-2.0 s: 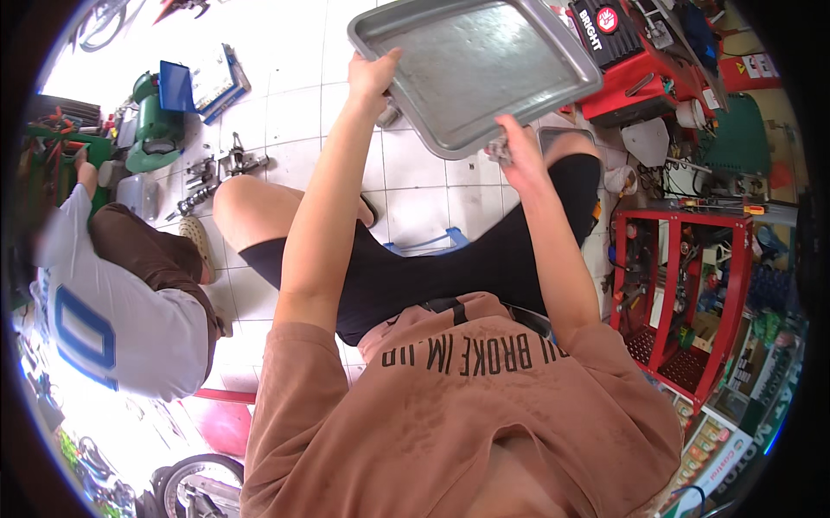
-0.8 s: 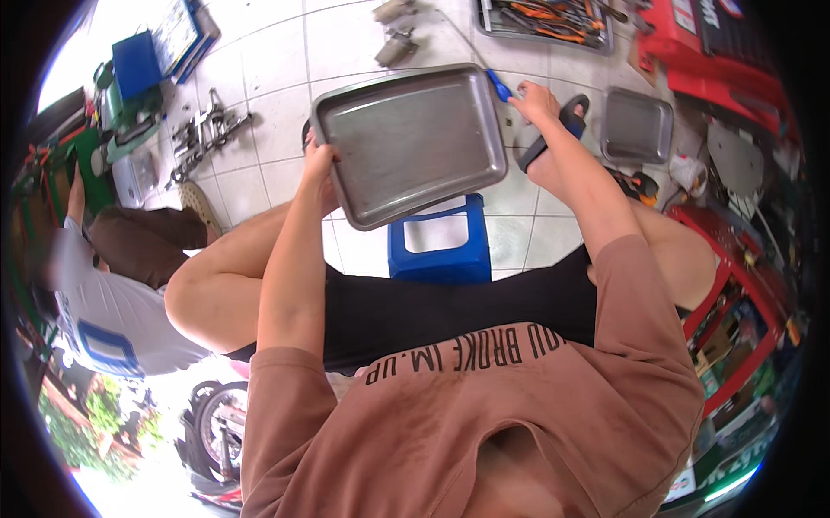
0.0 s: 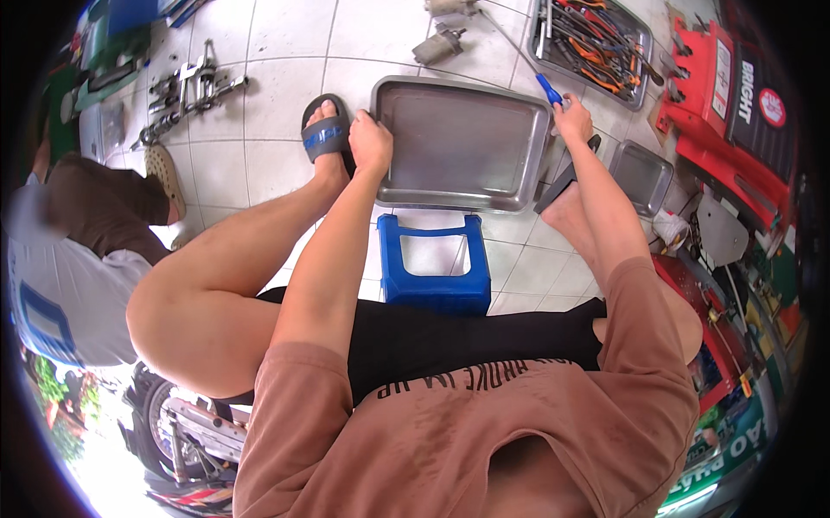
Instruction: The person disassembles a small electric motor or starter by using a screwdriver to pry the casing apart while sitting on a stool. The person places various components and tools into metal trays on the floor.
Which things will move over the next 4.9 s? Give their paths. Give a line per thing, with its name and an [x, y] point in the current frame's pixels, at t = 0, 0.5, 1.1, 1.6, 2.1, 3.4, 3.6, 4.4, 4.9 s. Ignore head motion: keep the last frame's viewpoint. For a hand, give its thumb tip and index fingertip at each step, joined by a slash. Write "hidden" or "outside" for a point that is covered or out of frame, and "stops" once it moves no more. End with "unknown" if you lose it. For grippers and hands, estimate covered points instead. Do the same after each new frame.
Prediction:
large steel tray: [458, 142] [468, 138] [467, 94] stops
long blue-handled screwdriver: [525, 60] [525, 59] [525, 59] [522, 53] [534, 62] outside outside hidden [539, 226]
grey cylindrical starter motor: [438, 47] [438, 47] [438, 41] [439, 35] [424, 79] [451, 25] [451, 34] [600, 320] [418, 135]
small crumpled plastic bag: hidden [553, 133] [618, 112] [609, 128] stops
left hand: [379, 123]/[367, 121] [384, 104]/[372, 103] [426, 50]/[408, 29] [427, 52]/[411, 34] [426, 90]/[412, 88] [449, 22]/[449, 28] [451, 32]/[451, 36] outside [383, 71]/[418, 73]
right hand: [557, 106]/[566, 100] [554, 118]/[562, 117] [634, 112]/[630, 117] [528, 83]/[538, 86] [536, 82]/[541, 78] [511, 21]/[521, 19] [528, 6]/[538, 6] [762, 291]/[737, 271] [543, 236]/[536, 222]

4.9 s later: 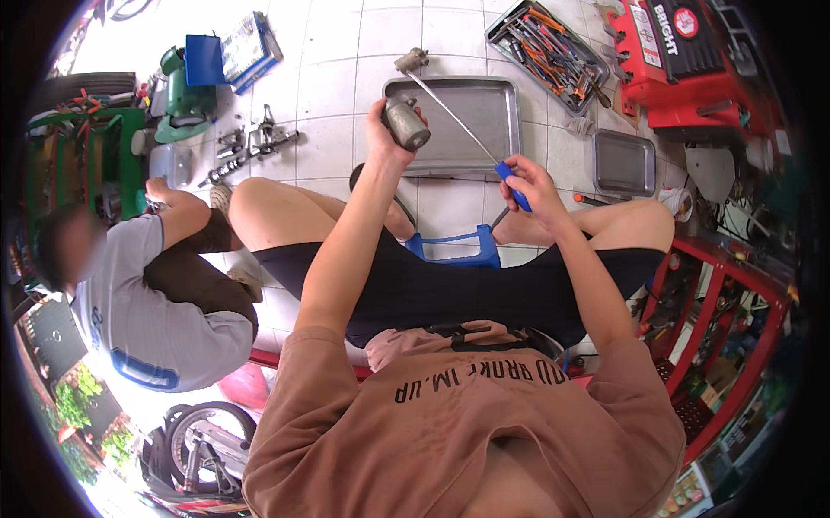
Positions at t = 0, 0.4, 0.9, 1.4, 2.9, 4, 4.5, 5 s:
long blue-handled screwdriver: [477, 142] [468, 144] [469, 147] [472, 143] [468, 143] [491, 129] stops
grey cylindrical starter motor: [405, 123] [395, 108] [397, 112] [391, 109] [396, 110] [410, 117] stops
left hand: [384, 98]/[405, 98] [366, 87]/[382, 90] [369, 90]/[386, 91] [365, 87]/[382, 87] [376, 83]/[369, 93] [383, 103]/[401, 100] stops
right hand: [509, 178]/[503, 172] [505, 173]/[501, 174] [504, 175]/[502, 177] [509, 175]/[510, 179] [506, 177]/[508, 178] [551, 156]/[548, 138] [554, 148]/[547, 133] [555, 148]/[544, 138]

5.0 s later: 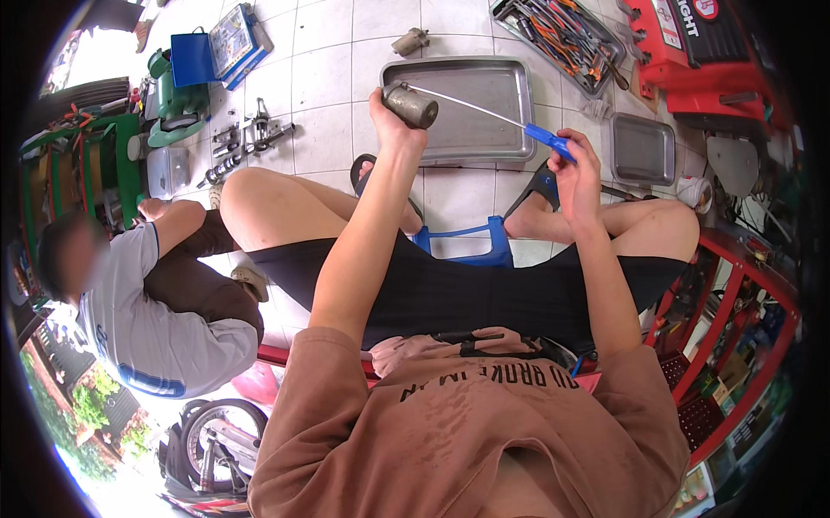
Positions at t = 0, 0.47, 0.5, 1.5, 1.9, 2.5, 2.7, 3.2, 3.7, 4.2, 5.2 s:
left hand: [376, 91]/[394, 86] [373, 92]/[393, 86] [373, 91]/[393, 86] [370, 90]/[391, 84] [368, 88]/[389, 84] [368, 89]/[389, 82] [368, 87]/[389, 81] [368, 87]/[389, 80] [374, 87]/[394, 82] [377, 87]/[396, 84] [359, 89]/[381, 82]

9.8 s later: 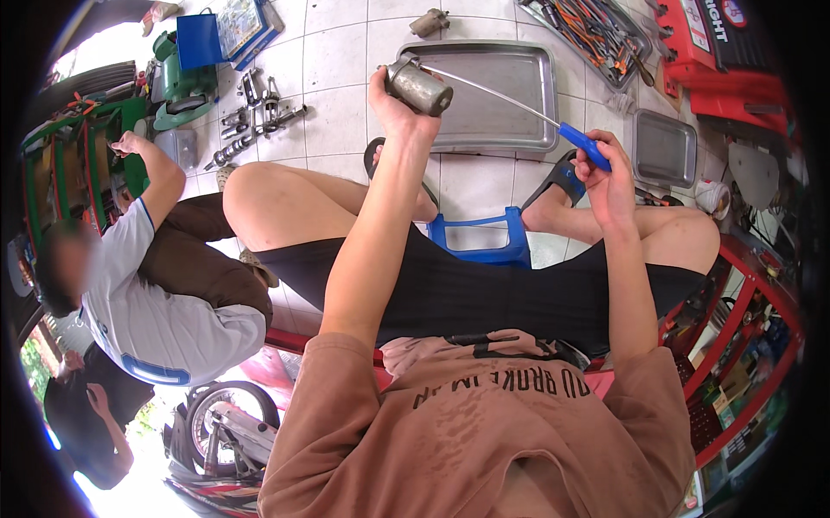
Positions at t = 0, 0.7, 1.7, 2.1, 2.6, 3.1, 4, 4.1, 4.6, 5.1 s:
long blue-handled screwdriver: [532, 111] [589, 105] [581, 98] [530, 97] [530, 97] [542, 82] [535, 81] [538, 79] [579, 56] hidden
grey cylindrical starter motor: [419, 87] [424, 87] [451, 101] [472, 111] [475, 112] [447, 103] [443, 110] [443, 110] [477, 100] [300, 110]
left hand: [382, 70]/[404, 63] [391, 68]/[414, 64] [422, 71]/[447, 71] [451, 74]/[471, 79] [458, 78]/[461, 81] [425, 74]/[443, 76] [418, 84]/[435, 88] [419, 84]/[436, 88] [452, 73]/[463, 77] [249, 122]/[277, 111]
right hand: [602, 142]/[589, 134] [650, 132]/[643, 120] [545, 91]/[549, 86] [494, 94]/[496, 90] [492, 98]/[502, 97] [525, 89]/[537, 89] [528, 86]/[537, 86] [533, 85]/[542, 85] [548, 62]/[547, 47] outside

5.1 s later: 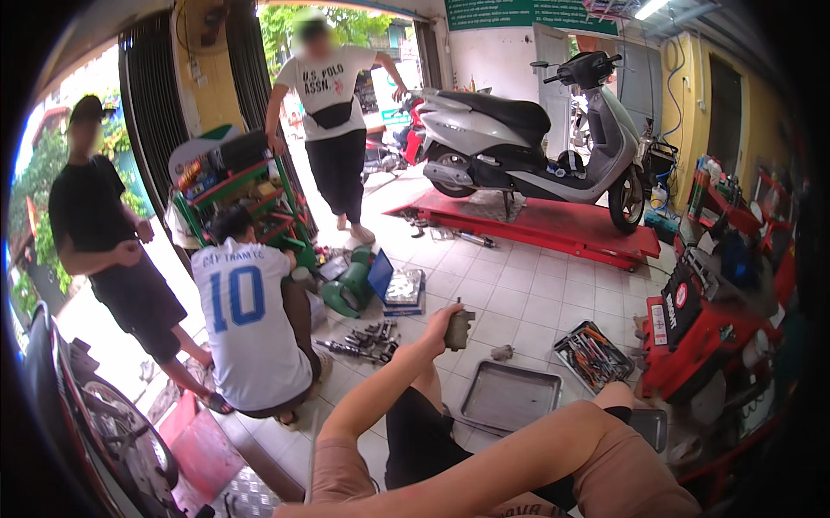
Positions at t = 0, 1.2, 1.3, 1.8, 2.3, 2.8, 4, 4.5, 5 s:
long blue-handled screwdriver: hidden [594, 357] [605, 334] [571, 346] [551, 359] [534, 370] [534, 371] [525, 375] [543, 369]
grey cylindrical starter motor: [458, 328] [507, 368] [506, 349] [507, 339] [496, 332] [494, 340] [495, 339] [495, 348] [497, 365]
left hand: [443, 316]/[448, 324] [503, 349]/[512, 355] [504, 330]/[512, 336] [496, 322]/[519, 331] [484, 322]/[503, 325] [482, 327]/[496, 331] [488, 325]/[491, 328] [490, 337]/[485, 341] [490, 352]/[494, 355]
right hand: outside [613, 340]/[612, 345] [625, 335]/[619, 335] [579, 367]/[574, 363] [567, 380]/[563, 380] [551, 387]/[548, 384] [550, 387]/[545, 388] [541, 393]/[534, 394] [568, 380]/[567, 376]

